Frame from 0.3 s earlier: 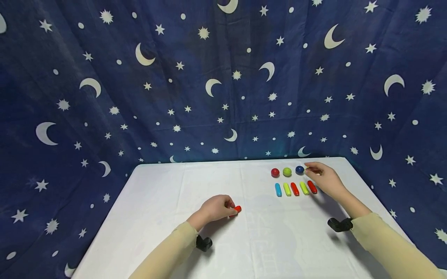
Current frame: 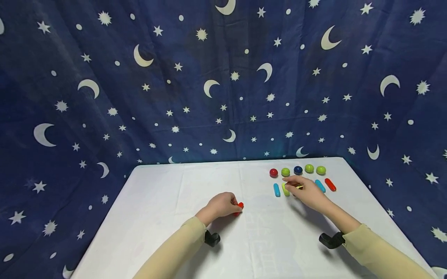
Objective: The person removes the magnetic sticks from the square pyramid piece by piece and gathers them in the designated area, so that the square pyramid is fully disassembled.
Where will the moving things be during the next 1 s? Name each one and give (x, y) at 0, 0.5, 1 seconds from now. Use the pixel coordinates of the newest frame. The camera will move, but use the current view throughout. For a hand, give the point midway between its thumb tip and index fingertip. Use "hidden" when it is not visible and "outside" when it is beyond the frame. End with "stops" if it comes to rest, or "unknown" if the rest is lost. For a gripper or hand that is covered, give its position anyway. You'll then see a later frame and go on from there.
red magnetic stick: (240, 207) (256, 197) (266, 191)
left hand: (240, 211) (256, 199) (267, 195)
right hand: (287, 184) (280, 213) (279, 218)

